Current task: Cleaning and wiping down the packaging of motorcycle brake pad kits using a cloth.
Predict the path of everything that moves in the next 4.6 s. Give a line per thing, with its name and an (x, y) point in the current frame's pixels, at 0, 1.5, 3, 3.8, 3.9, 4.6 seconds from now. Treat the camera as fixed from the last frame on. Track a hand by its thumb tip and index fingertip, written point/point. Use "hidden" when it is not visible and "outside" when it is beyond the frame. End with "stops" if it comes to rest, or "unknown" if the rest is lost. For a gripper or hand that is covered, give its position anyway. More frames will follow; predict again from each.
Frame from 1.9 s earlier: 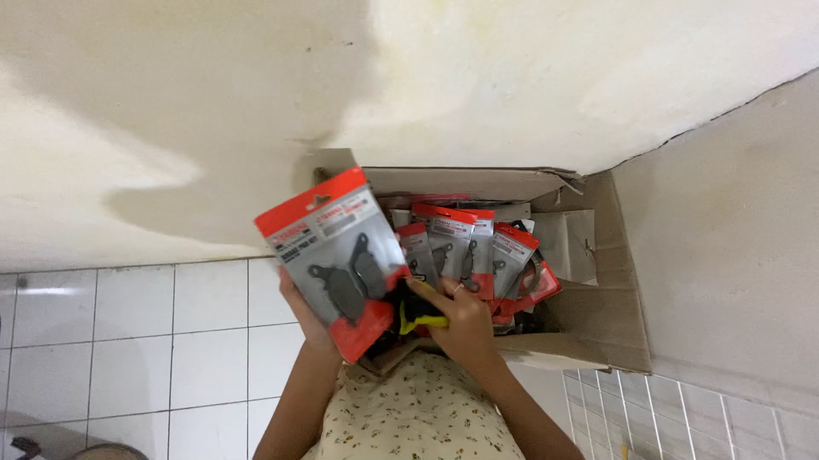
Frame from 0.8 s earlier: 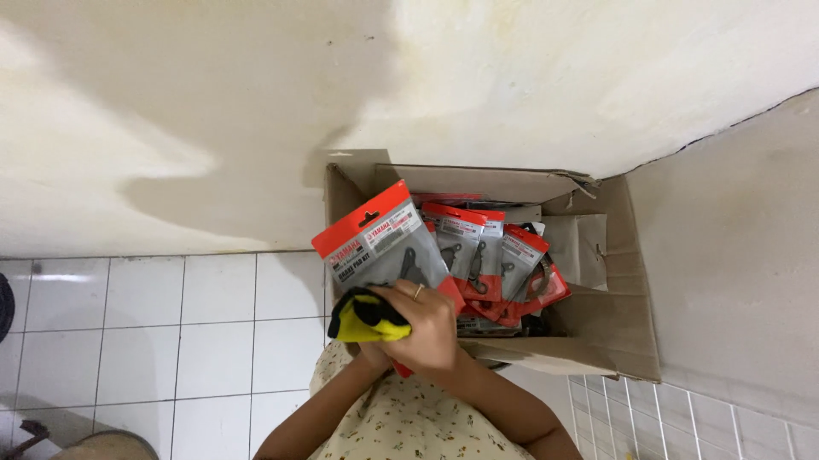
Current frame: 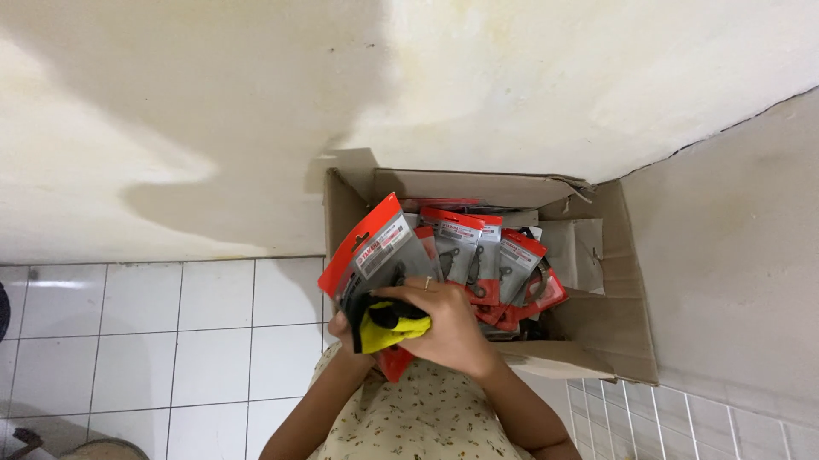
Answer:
red and gray brake pad package: (386, 279) (382, 308) (399, 278) (407, 272) (381, 267) (338, 262)
yellow and black cloth: (386, 322) (388, 247) (326, 290) (358, 273) (339, 311) (382, 343)
left hand: (339, 310)/(379, 272) (341, 326)/(379, 296) (335, 299)/(364, 283) (337, 279)/(356, 250) (367, 267)/(351, 239) (259, 266)/(333, 206)
right hand: (388, 329)/(376, 291) (393, 241)/(396, 207) (342, 301)/(342, 247) (336, 280)/(353, 237) (338, 308)/(348, 275) (392, 348)/(381, 313)

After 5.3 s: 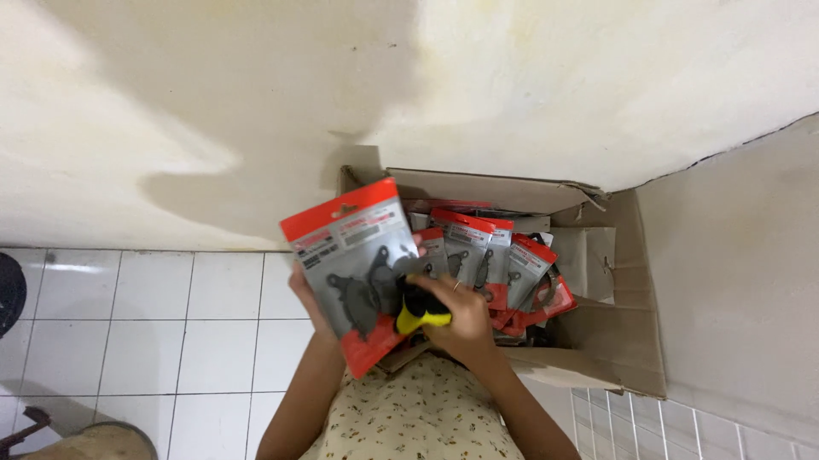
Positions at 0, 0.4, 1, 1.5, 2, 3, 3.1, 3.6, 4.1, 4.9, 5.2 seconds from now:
red and gray brake pad package: (358, 272) (383, 288) (384, 269) (376, 288) (381, 248) (346, 276) (337, 269) (337, 258) (347, 252) (372, 266) (338, 265)
yellow and black cloth: (421, 304) (422, 283) (350, 293) (403, 220) (344, 284) (401, 270) (400, 289) (396, 337) (373, 356) (385, 301) (441, 283)
left hand: (293, 258)/(362, 222) (319, 267)/(376, 247) (334, 287)/(369, 266) (323, 300)/(363, 275) (337, 286)/(359, 268) (315, 291)/(340, 260) (296, 283)/(325, 240) (281, 269)/(330, 206) (277, 273)/(347, 202) (305, 296)/(361, 254) (262, 296)/(332, 213)
right hand: (426, 314)/(415, 278) (425, 291)/(417, 256) (356, 294)/(348, 251) (400, 225)/(410, 187) (327, 301)/(327, 256) (411, 270)/(395, 240) (407, 295)/(392, 262) (406, 341)/(391, 305) (387, 365)/(371, 322) (381, 303)/(388, 266) (422, 286)/(429, 271)

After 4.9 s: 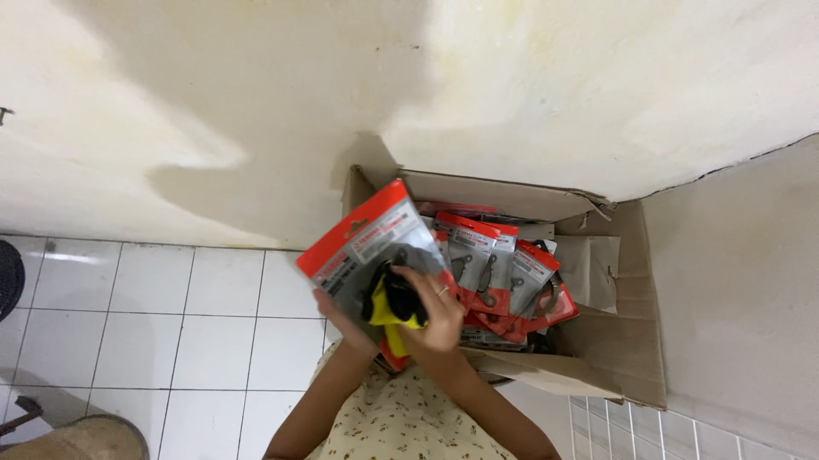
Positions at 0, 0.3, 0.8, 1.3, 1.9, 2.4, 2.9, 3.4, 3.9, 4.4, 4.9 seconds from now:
red and gray brake pad package: (380, 266) (349, 264) (391, 239) (335, 240) (339, 243) (329, 239) (328, 237) (342, 241) (337, 242) (327, 242) (344, 246)
yellow and black cloth: (393, 302) (447, 286) (440, 322) (439, 355) (459, 296) (439, 323) (427, 327) (428, 388) (443, 407) (456, 280) (451, 276)
left hand: (313, 292)/(369, 253) (273, 291)/(345, 211) (357, 268)/(349, 228) (312, 273)/(343, 246) (311, 276)/(340, 250) (294, 273)/(326, 240) (298, 273)/(328, 241) (304, 269)/(335, 241) (300, 264)/(340, 232) (274, 276)/(318, 235) (296, 273)/(343, 240)
right hand: (388, 304)/(398, 267) (429, 288)/(436, 273) (438, 318)/(445, 291) (435, 339)/(421, 316) (449, 290)/(481, 260) (411, 305)/(418, 278) (428, 319)/(430, 294) (422, 411)/(422, 387) (434, 407)/(436, 382) (419, 290)/(429, 271) (421, 293)/(437, 267)

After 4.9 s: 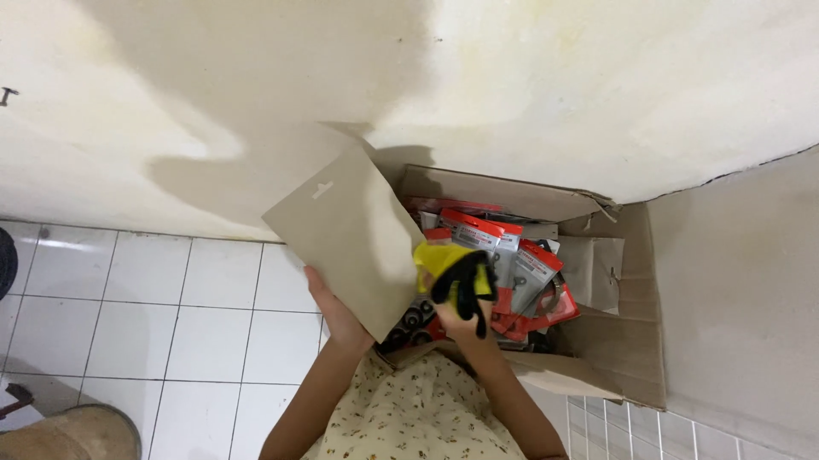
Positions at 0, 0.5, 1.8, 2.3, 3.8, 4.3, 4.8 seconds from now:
red and gray brake pad package: (351, 243) (362, 249) (364, 252) (359, 249) (387, 263) (391, 264) (415, 278)
yellow and black cloth: (456, 275) (469, 270) (434, 264) (439, 268) (475, 251) (459, 252) (471, 238)
left hand: (304, 269)/(349, 237) (319, 271)/(360, 247) (317, 267)/(353, 248) (315, 264)/(362, 236) (340, 271)/(371, 257) (344, 270)/(368, 259) (375, 286)/(395, 280)
right hand: (426, 291)/(442, 266) (425, 289)/(435, 267) (437, 280)/(449, 249) (421, 295)/(437, 271) (494, 247)/(482, 229) (453, 249)/(458, 229) (464, 234)/(467, 225)

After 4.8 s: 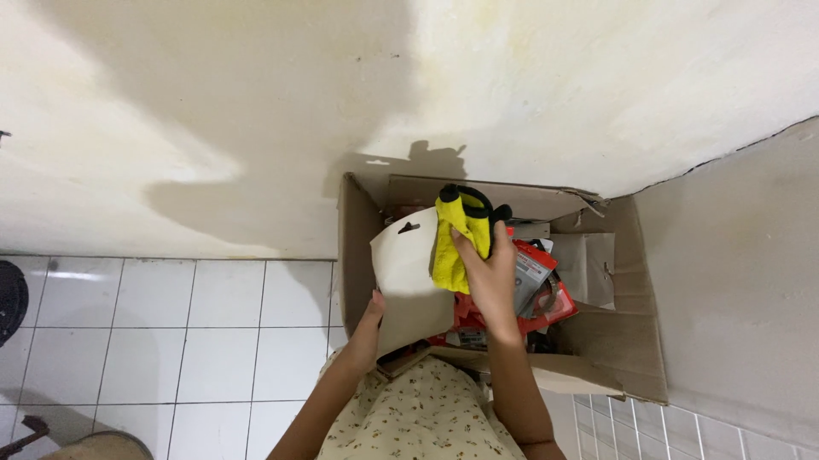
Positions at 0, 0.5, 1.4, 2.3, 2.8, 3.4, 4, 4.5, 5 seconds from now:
red and gray brake pad package: (413, 281) (423, 291) (401, 279) (317, 235) (404, 289) (341, 246) (359, 238) (398, 257) (406, 258)
yellow and black cloth: (465, 236) (405, 264) (534, 215) (393, 350) (395, 252) (386, 320) (387, 307) (360, 313) (351, 276)
left hand: (374, 290)/(394, 284) (387, 295)/(407, 285) (354, 280)/(385, 276) (273, 261)/(310, 232) (373, 293)/(383, 281) (286, 258)/(319, 230) (316, 258)/(359, 233) (348, 279)/(397, 255) (366, 286)/(393, 259)
right hand: (457, 233)/(460, 224) (410, 273)/(413, 234) (527, 224)/(538, 204) (424, 336)/(388, 329) (420, 265)/(384, 245) (385, 350)/(365, 351) (419, 316)/(384, 287) (388, 330)/(375, 289) (364, 298)/(369, 260)

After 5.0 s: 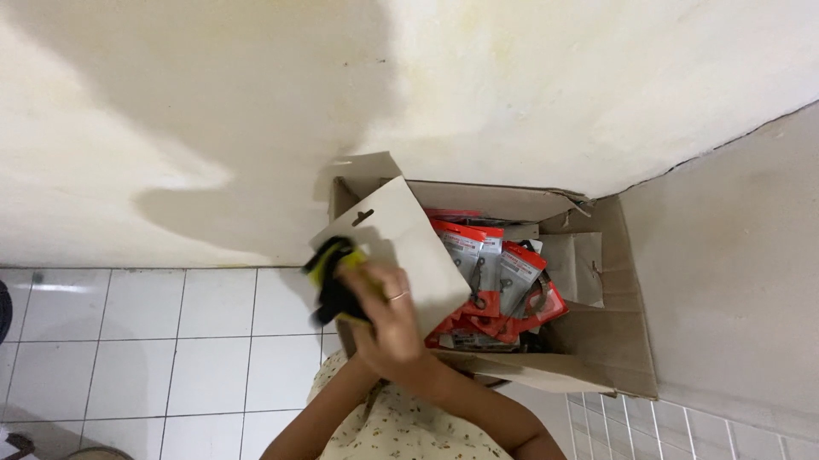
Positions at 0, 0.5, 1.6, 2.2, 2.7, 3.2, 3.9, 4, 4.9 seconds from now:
red and gray brake pad package: (397, 262) (389, 262) (334, 252) (317, 270) (351, 280) (387, 278) (302, 261) (311, 261) (333, 262)
yellow and black cloth: (340, 281) (321, 273) (413, 309) (396, 276) (356, 291) (336, 284) (380, 311) (386, 319) (337, 364)
left hand: (357, 291)/(384, 264) (357, 300)/(380, 286) (347, 286)/(309, 244) (271, 310)/(321, 234) (295, 283)/(342, 254) (334, 303)/(378, 276) (252, 288)/(309, 215) (253, 279)/(320, 211) (283, 280)/(345, 217)
right hand: (354, 303)/(358, 265) (341, 291)/(328, 253) (403, 308)/(411, 296) (392, 285)/(392, 261) (378, 306)/(356, 267) (343, 297)/(332, 261) (394, 314)/(377, 282) (394, 325)/(382, 292) (349, 378)/(329, 340)

